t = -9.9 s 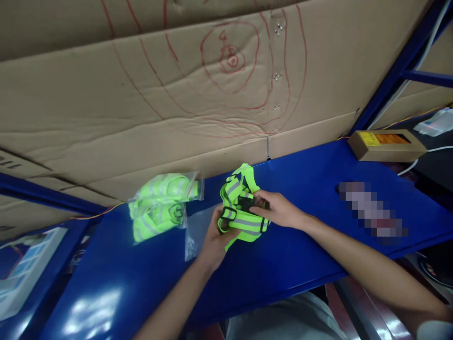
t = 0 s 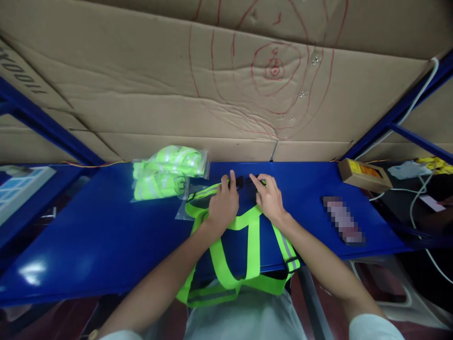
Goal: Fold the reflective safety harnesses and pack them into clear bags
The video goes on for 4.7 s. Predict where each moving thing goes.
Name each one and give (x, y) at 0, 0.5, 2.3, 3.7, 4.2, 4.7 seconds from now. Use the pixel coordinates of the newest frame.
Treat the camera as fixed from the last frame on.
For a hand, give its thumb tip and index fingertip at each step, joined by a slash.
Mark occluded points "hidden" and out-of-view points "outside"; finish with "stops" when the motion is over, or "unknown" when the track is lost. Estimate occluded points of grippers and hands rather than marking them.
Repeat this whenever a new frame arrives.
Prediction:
neon green reflective safety harness: (239, 236) (244, 235) (237, 225) (259, 180) (259, 203) (256, 215)
left hand: (236, 191)/(234, 172) (242, 196)/(243, 176) (175, 206)/(175, 187) unknown
right hand: (261, 191)/(248, 175) (247, 196)/(240, 176) (283, 199)/(278, 188) (366, 145)/(360, 138) (350, 158)/(350, 146) (287, 174)/(287, 166)

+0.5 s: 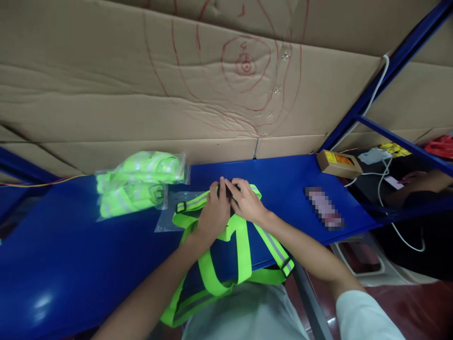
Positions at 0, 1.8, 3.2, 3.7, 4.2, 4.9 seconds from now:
neon green reflective safety harness: (232, 238) (223, 229) (240, 181) (243, 204) (243, 216) (248, 220)
left hand: (227, 198)/(226, 178) (151, 220)/(149, 199) unknown
right hand: (232, 198)/(222, 178) (268, 196)/(263, 186) (335, 138)/(330, 131) (322, 151)/(322, 139) (270, 171)/(270, 163) (258, 170)/(260, 160)

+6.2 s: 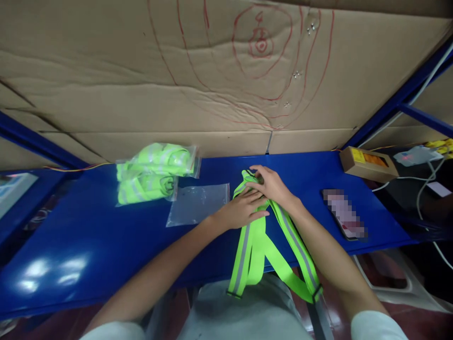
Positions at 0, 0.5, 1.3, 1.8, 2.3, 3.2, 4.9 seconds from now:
neon green reflective safety harness: (263, 227) (267, 218) (268, 226) (263, 214) (263, 211) (250, 220) (271, 162)
left hand: (267, 212)/(269, 201) (295, 267)/(287, 228) (280, 211)/(274, 189) (276, 199)/(277, 186) (279, 178)/(261, 163) (266, 178)/(268, 159) (262, 92)/(281, 110)
right hand: (249, 183)/(248, 171) (256, 187)/(252, 173) (265, 176)/(263, 178) (270, 178)/(271, 173) unknown

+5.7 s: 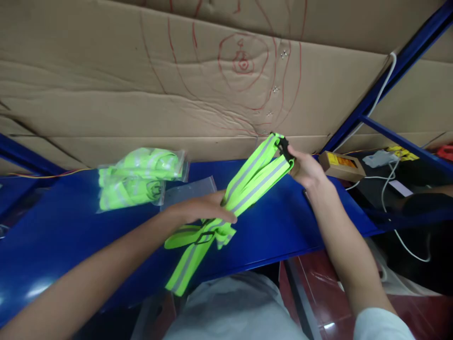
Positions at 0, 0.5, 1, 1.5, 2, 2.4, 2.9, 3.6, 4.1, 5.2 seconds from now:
neon green reflective safety harness: (234, 203) (228, 215) (223, 214) (222, 212) (211, 222) (207, 223) (204, 228) (209, 229) (209, 231) (218, 225)
left hand: (236, 222)/(241, 205) (219, 235)/(215, 204) (244, 254)/(250, 215) (233, 245)/(237, 212) (258, 198)/(253, 175) (259, 209)/(251, 185) (254, 206)/(255, 189) (260, 204)/(253, 187) (259, 205)/(251, 186) (257, 208)/(242, 190)
right hand: (286, 144)/(281, 148) (276, 171)/(281, 176) (276, 171)/(280, 178) (275, 173)/(278, 178) (279, 174)/(279, 177) (270, 181)/(274, 183) (270, 185)/(270, 182) (261, 185)/(258, 179) (261, 181)/(264, 177) (253, 189)/(257, 183)

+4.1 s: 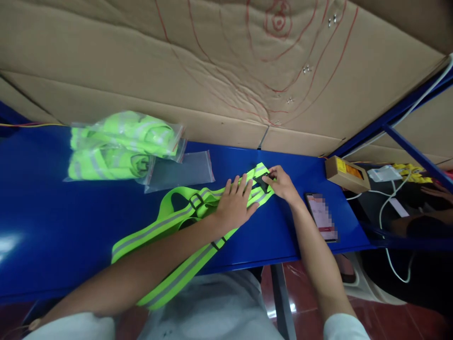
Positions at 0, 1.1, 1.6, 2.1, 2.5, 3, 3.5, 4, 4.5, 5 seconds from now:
neon green reflective safety harness: (198, 222) (209, 217) (221, 206) (228, 200) (232, 195) (239, 191) (233, 198) (235, 204) (245, 201) (247, 184)
left hand: (258, 203)/(252, 181) (256, 206)/(242, 184) (257, 200)/(242, 181) (257, 200)/(243, 170) (257, 198)/(240, 170) (257, 197)/(255, 181) (260, 208)/(251, 187) (236, 206)/(238, 200) (238, 220)/(243, 202) (250, 213)/(252, 196)
right hand: (263, 178)/(267, 174) (253, 185)/(259, 179) (250, 184)/(248, 181) (254, 181)/(262, 176) (255, 180)/(259, 170) (260, 176)/(257, 164) (256, 184)/(247, 179) (247, 196)/(250, 181) (247, 190)/(249, 176) (255, 181)/(247, 166)

